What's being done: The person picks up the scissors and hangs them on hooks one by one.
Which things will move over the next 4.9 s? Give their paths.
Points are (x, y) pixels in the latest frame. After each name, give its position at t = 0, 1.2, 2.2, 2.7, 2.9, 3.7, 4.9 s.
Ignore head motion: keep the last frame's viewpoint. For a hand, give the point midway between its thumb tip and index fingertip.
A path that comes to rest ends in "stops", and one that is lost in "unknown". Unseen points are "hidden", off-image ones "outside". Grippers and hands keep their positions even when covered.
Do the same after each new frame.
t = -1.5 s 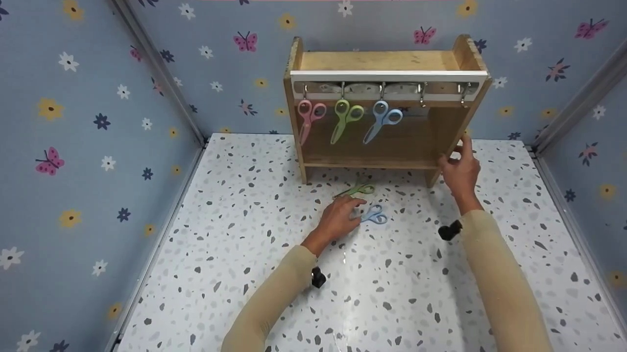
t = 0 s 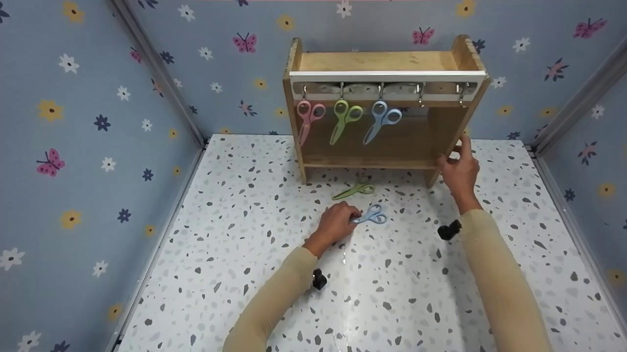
light blue scissors: (367, 217) (368, 220) (368, 221) (371, 217) (372, 215) (375, 206) (382, 188)
left hand: (351, 214) (351, 217) (352, 218) (355, 215) (354, 214) (358, 207) (363, 190)

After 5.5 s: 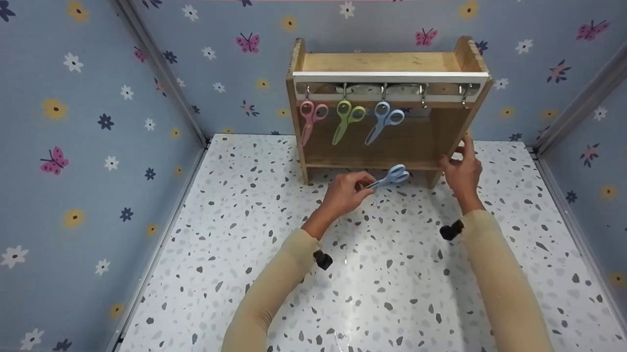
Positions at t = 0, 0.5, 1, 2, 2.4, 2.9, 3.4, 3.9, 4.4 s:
light blue scissors: (387, 180) (389, 171) (392, 161) (406, 141) (412, 135) (413, 128) stops
left hand: (367, 183) (370, 175) (372, 166) (386, 149) (393, 142) stops

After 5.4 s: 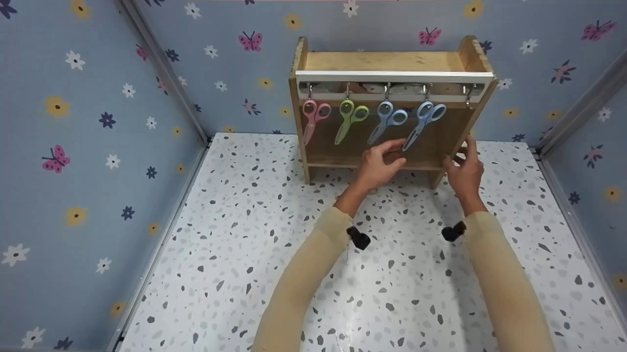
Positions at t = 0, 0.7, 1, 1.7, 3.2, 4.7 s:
left hand: (397, 146) (393, 150) (388, 153) (378, 164) (350, 179) (343, 187)

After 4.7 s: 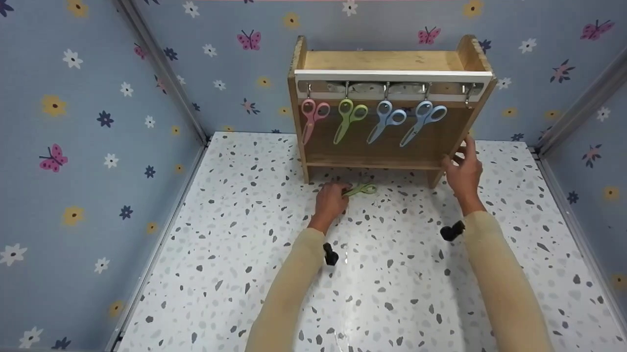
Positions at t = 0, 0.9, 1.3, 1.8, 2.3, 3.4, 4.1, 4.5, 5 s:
green scissors: (356, 190) (356, 190) (356, 190) (358, 191) (358, 190) (362, 189) (368, 186) (375, 183) (387, 179)
left hand: (342, 187) (340, 187) (339, 190) (341, 192) (341, 193) (344, 191) (349, 188) (355, 185) (366, 182)

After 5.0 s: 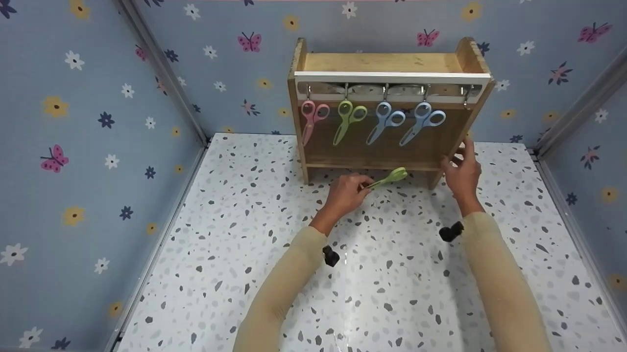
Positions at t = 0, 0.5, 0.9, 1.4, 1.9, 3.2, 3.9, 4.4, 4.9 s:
green scissors: (386, 180) (392, 174) (399, 170) (410, 164) (419, 157) (439, 138) (449, 131) stops
left hand: (365, 183) (370, 178) (377, 174) (387, 168) (394, 161) (412, 144) (424, 138) (430, 139) (428, 140)

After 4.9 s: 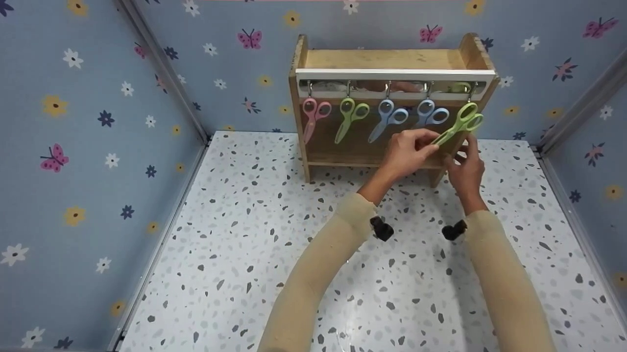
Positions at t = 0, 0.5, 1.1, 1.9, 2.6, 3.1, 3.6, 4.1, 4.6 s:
left hand: (431, 137) (432, 139) (427, 144) (429, 147) (433, 151) (430, 151) (425, 153) (419, 156) (406, 163)

